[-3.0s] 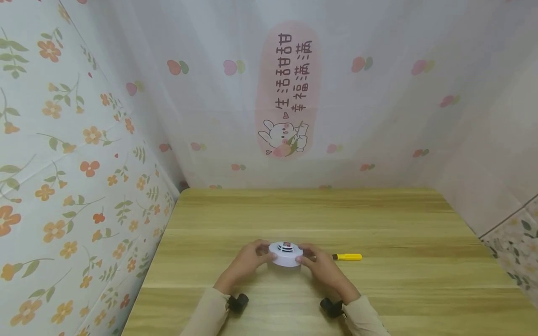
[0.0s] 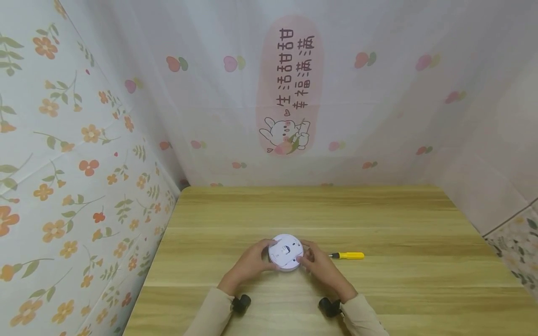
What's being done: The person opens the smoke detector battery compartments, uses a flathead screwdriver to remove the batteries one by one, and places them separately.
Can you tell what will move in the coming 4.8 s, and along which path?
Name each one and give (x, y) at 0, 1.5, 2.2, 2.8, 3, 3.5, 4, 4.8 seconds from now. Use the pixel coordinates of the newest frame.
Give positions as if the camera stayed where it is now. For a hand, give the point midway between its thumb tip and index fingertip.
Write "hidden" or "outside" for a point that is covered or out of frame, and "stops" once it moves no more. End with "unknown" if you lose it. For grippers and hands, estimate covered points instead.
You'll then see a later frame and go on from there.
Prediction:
right hand: (301, 251) (302, 252) (289, 251) (286, 251) stops

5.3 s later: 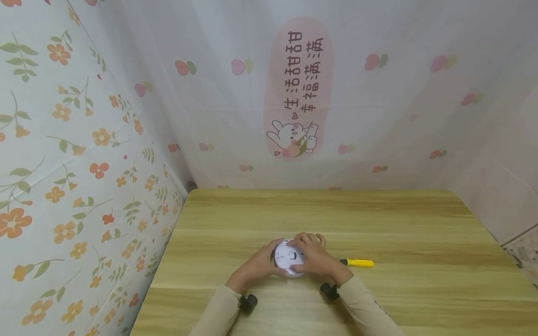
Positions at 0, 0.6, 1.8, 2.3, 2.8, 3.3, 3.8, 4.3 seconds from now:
white battery cover plate: (291, 256) (290, 256) (290, 256) (291, 256) (292, 255) (302, 252) (319, 261) (338, 273)
right hand: (292, 258) (292, 257) (293, 258) (292, 259) (293, 257) (305, 255) (322, 263) (342, 274)

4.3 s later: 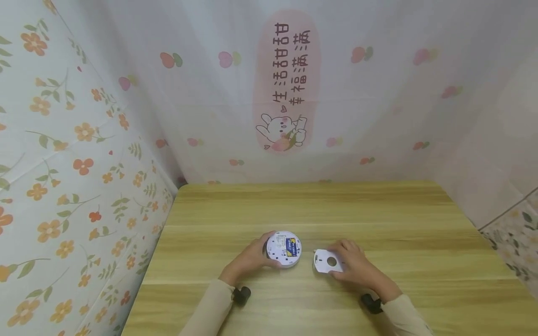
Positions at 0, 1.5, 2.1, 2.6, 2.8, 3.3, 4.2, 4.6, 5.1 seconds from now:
white battery cover plate: (328, 261) (352, 273) stops
right hand: (332, 263) (355, 275) (355, 275) (354, 269) (352, 261) (347, 253) (341, 253) stops

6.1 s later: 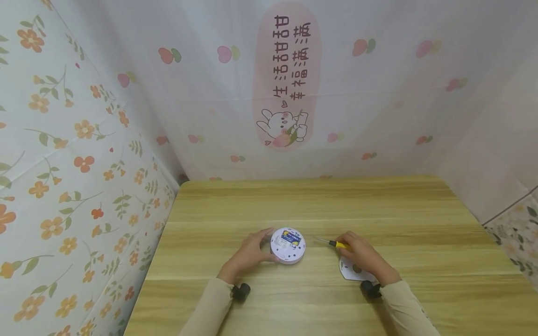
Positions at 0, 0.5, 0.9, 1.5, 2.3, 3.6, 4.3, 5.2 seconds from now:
yellow-handled screwdriver: (338, 245) (329, 240) (325, 240) (323, 242) (319, 238) (314, 235) (320, 238) (322, 240)
right hand: (341, 247) (333, 243) (329, 244) (327, 244) (324, 241) (319, 238) (324, 242) (327, 245)

